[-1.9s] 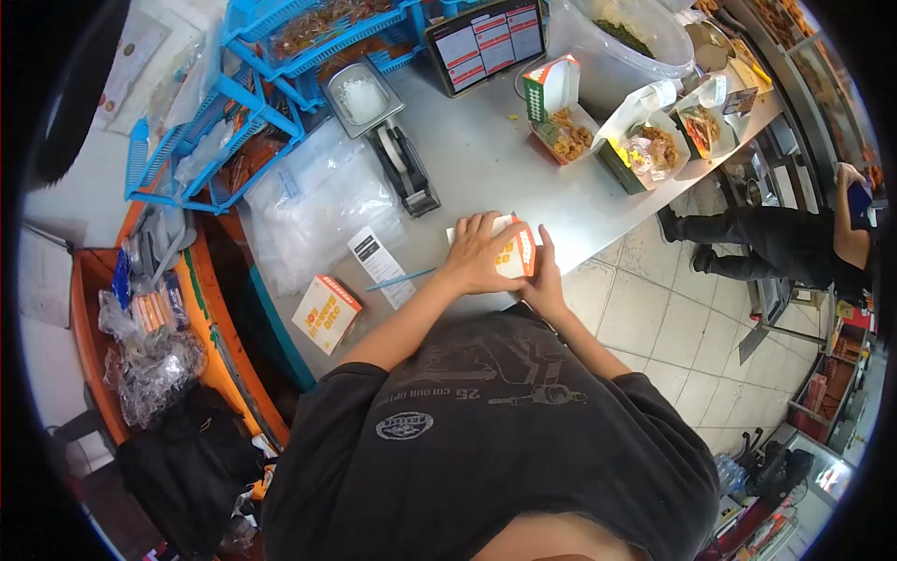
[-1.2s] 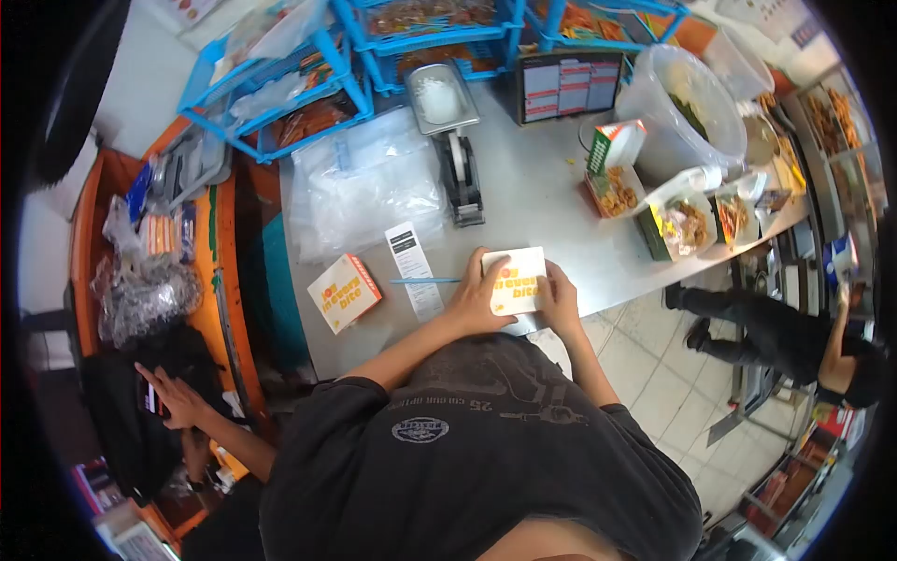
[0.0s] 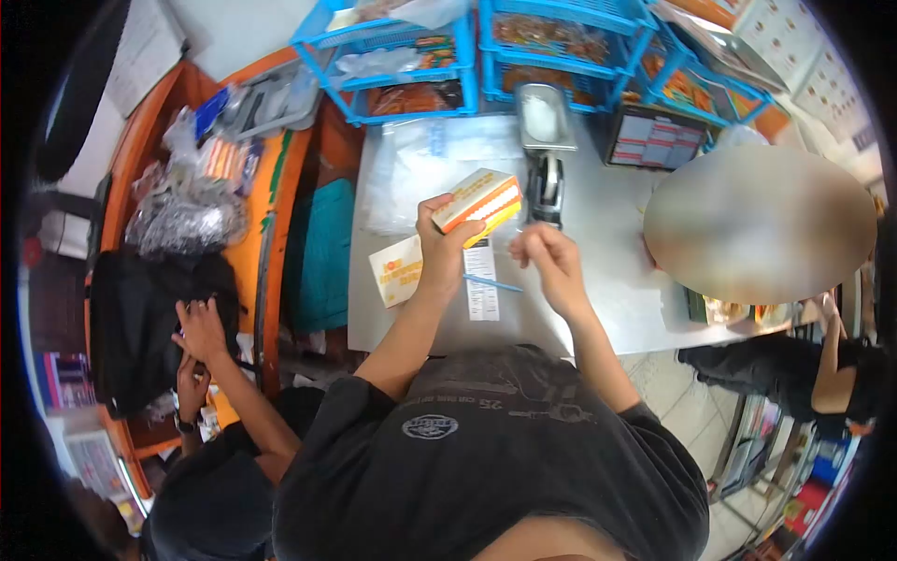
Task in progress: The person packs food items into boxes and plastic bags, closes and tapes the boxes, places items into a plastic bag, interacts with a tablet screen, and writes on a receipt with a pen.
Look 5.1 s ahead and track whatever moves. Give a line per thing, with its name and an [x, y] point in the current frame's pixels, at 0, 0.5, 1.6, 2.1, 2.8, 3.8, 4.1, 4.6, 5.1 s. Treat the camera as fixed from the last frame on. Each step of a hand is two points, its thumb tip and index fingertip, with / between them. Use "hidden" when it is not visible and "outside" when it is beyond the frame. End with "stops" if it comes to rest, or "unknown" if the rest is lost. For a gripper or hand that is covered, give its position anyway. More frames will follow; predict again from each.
white and orange food box: [478, 205] [405, 237] [399, 267] stops
white and orange food box: [675, 236] [675, 236] [678, 232] [620, 291] [581, 300] [603, 298] [603, 303] stops
left hand: [481, 223]/[451, 198] [411, 274]/[390, 235] [406, 297]/[381, 270] [621, 268]/[629, 222] [540, 299]/[560, 284] [614, 328]/[626, 281] [608, 333]/[625, 288] [615, 335]/[633, 291] [608, 341]/[627, 298]
right hand: [526, 237]/[516, 245] [603, 246]/[595, 250] [643, 255]/[668, 239] [642, 288]/[677, 284] [608, 318]/[605, 295] [603, 322]/[644, 295] [613, 317]/[623, 293] [614, 339]/[616, 318] [621, 344]/[639, 303]

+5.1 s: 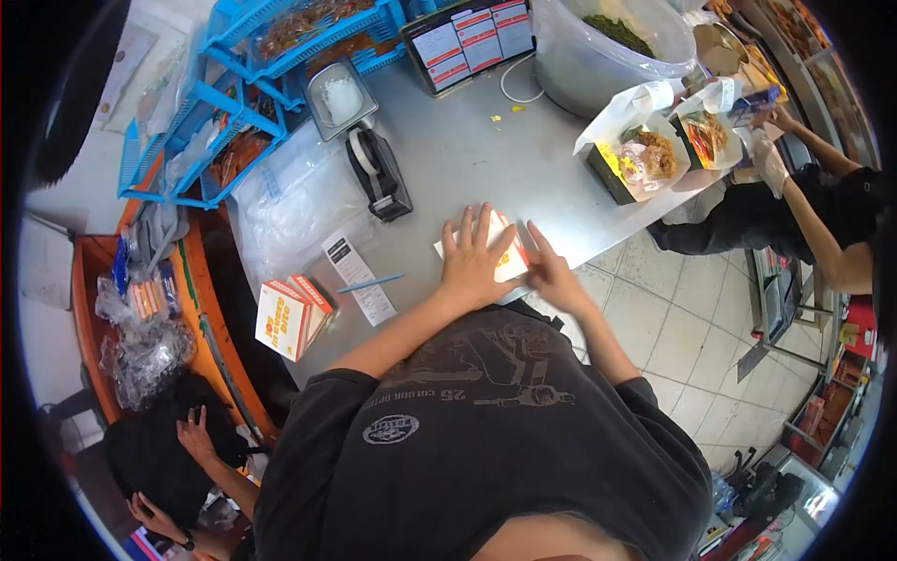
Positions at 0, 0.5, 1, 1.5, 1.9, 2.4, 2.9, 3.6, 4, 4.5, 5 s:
white and orange food box: [491, 248] [475, 249] [293, 280] [288, 264] [282, 295] [271, 330] stops
clear plastic bag: [297, 201] [297, 201] [297, 201] [297, 201] [297, 201] [286, 201] [308, 194] [236, 194] [348, 167] [432, 205] [518, 219]
left hand: [515, 281]/[511, 226] [481, 302]/[457, 239] [314, 305]/[262, 295] [296, 289]/[261, 281] [291, 326]/[237, 332] [289, 358]/[248, 335] [197, 297]/[188, 287] [155, 222]/[148, 192] [282, 237]/[292, 183] [382, 228]/[388, 236] [498, 268]/[472, 284]
right hand: [535, 277]/[530, 223] [495, 242]/[491, 224] [373, 191]/[377, 202] [321, 254]/[325, 265] [318, 309]/[336, 312] [278, 205]/[279, 200] [313, 215]/[318, 207] [128, 119]/[154, 152] [386, 184]/[375, 166] [494, 189]/[487, 207] [503, 191]/[531, 235]

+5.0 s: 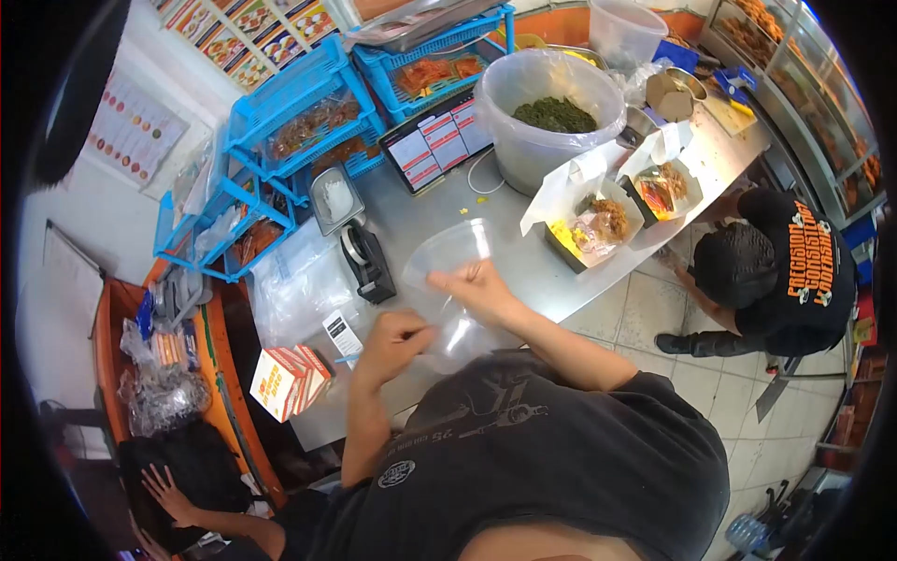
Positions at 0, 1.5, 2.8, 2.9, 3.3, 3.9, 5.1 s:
white and orange food box: [296, 380] [296, 380] [296, 380] [296, 380] [307, 397] hidden hidden
white and orange food box: [276, 384] [276, 384] [276, 384] [276, 384] [281, 382] [408, 307] [431, 295]
white and orange food box: [315, 376] [315, 376] [315, 376] [315, 376] [314, 395] hidden hidden
clear plastic bag: [451, 295] [384, 336] [411, 311] [361, 328] [291, 346] [291, 346] [398, 300]
left hand: [436, 333]/[418, 345] [302, 353]/[316, 364] [429, 333]/[412, 303] [394, 347]/[377, 325] [255, 402]/[267, 383] [376, 320]/[391, 298] [437, 282]/[425, 266]
right hand: [433, 273]/[462, 306] [529, 229]/[543, 276] [458, 316]/[453, 292] [413, 337]/[411, 314] [275, 356]/[295, 356] [401, 300]/[413, 285] [465, 298]/[456, 280]

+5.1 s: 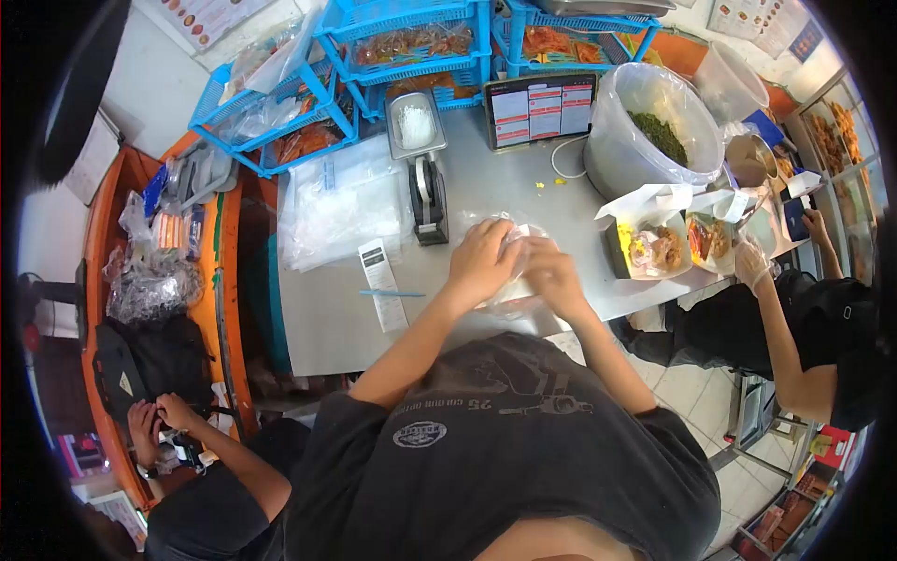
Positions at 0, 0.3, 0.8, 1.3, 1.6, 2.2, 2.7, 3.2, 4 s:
white and orange food box: hidden hidden [504, 290] [481, 293] [471, 284] [457, 272] [448, 265] [404, 274] hidden
white and orange food box: [505, 261] [501, 264] [500, 254] [483, 255] [477, 277] [437, 263] [417, 256] [359, 289] [435, 268]
white and orange food box: hidden hidden [506, 298] [484, 303] [479, 294] [472, 282] [468, 275] [437, 263] hidden
clear plastic bag: [505, 264] [504, 251] [500, 248] [491, 259] [464, 264] [468, 302] [369, 252] [350, 310] [405, 273]
left hand: [519, 251]/[511, 231] [531, 273]/[519, 248] [387, 246]/[382, 234] [329, 215]/[328, 168] [453, 318]/[434, 172] [483, 341]/[510, 312] [418, 237]/[412, 255] [322, 275]/[310, 286] [437, 282]/[429, 277]
right hand: [535, 275]/[530, 254] [537, 255]/[532, 251] [671, 232]/[674, 229] [640, 223]/[632, 204] [465, 277]/[469, 253] [383, 251]/[395, 246] [512, 210]/[529, 176] [428, 272]/[409, 252] [411, 124]/[414, 123]

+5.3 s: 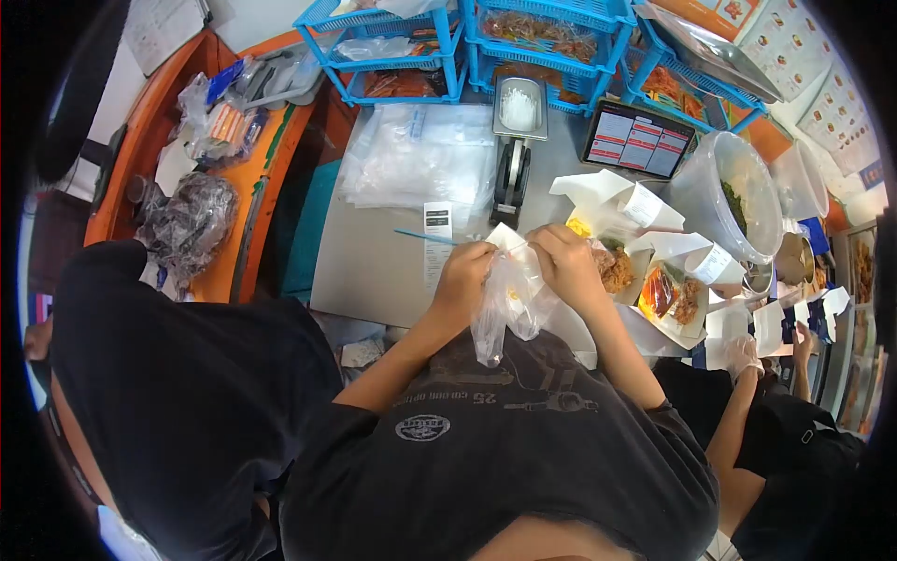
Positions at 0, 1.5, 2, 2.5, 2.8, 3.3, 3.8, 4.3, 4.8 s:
white and orange food box: [514, 259] [506, 263] [507, 267] [512, 273] [517, 298] [524, 306] [539, 298] [503, 289] [529, 282]
clear plastic bag: [510, 292] [473, 265] [475, 255] [477, 268] [482, 313] [496, 332] [524, 301] [489, 296] [517, 301]
left hand: [502, 280]/[507, 260] [502, 266]/[501, 258] [502, 254]/[507, 254] [513, 264]/[516, 265] [525, 299]/[525, 299] [540, 334]/[538, 327] [548, 314]/[540, 306] [509, 322]/[512, 321] [569, 310]/[559, 309]
right hand: [538, 246]/[533, 240] [519, 288]/[522, 280] [525, 268]/[529, 270] [539, 275]/[541, 278] [559, 304]/[557, 303] [566, 333]/[566, 329] [569, 312]/[568, 306] [580, 268]/[579, 271] [563, 303]/[561, 302]

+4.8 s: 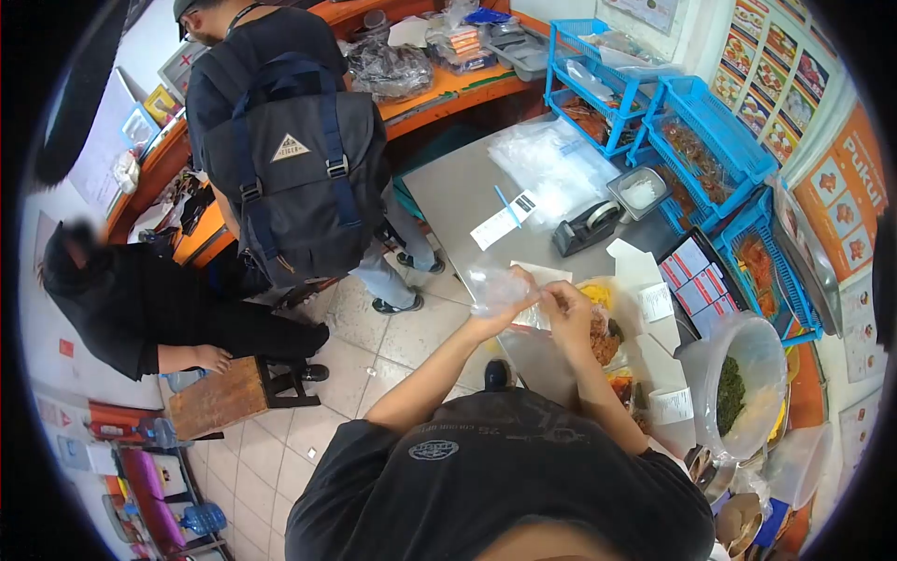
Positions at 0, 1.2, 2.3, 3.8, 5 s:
white and orange food box: [538, 296] [527, 306] [511, 311] stops
left hand: [539, 293]/[534, 289] [522, 286]/[534, 269] [521, 235]/[516, 198] [522, 221]/[520, 215] [520, 221]/[518, 216]
right hand: [541, 295]/[541, 293] [555, 316]/[556, 313] [649, 310]/[653, 311] [670, 312]/[676, 299] [677, 298]/[691, 292]

